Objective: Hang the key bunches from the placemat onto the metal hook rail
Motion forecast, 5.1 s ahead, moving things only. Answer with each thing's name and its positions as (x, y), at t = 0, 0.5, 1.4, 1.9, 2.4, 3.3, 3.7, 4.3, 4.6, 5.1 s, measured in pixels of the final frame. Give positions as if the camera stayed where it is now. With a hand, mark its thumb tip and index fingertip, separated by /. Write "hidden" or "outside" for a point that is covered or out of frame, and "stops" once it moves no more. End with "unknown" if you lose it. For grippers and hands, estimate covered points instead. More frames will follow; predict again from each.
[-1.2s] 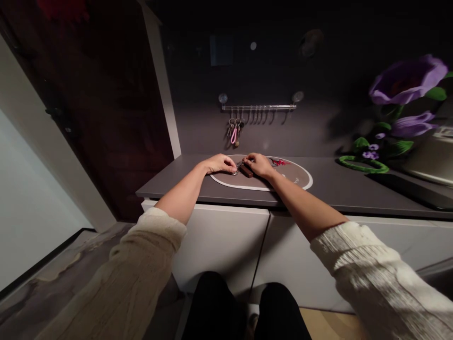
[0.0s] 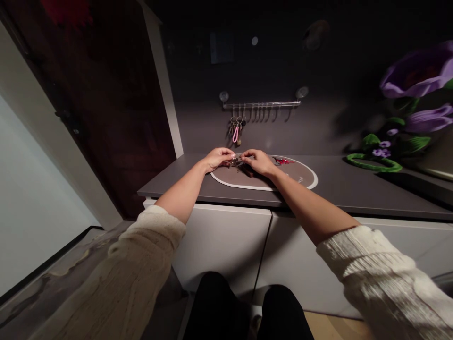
small bunch of metal keys: (236, 161) (236, 164) (240, 158) (251, 134) (253, 123) (252, 126) stops
left hand: (236, 156)/(234, 156) (236, 155)/(235, 155) (239, 153)/(239, 152) (236, 152)/(236, 154) (236, 154)/(238, 158) (237, 155)/(238, 159) (237, 155)/(238, 159) (236, 153)/(238, 156) (240, 155)/(241, 156) (246, 159)/(246, 160)
right hand: (242, 158)/(241, 158) (239, 157)/(239, 158) (243, 150)/(244, 152) (250, 125)/(252, 130) (256, 112)/(259, 117) (255, 116)/(256, 118) (255, 118)/(254, 122) (255, 129)/(258, 129) (255, 139)/(255, 139) (255, 153)/(255, 154)

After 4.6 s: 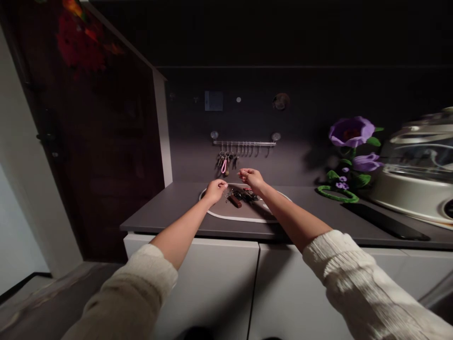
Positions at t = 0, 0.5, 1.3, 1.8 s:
right hand: (240, 171)/(240, 171) (241, 184)/(241, 184) (240, 188)/(239, 189) (240, 188)/(239, 188)

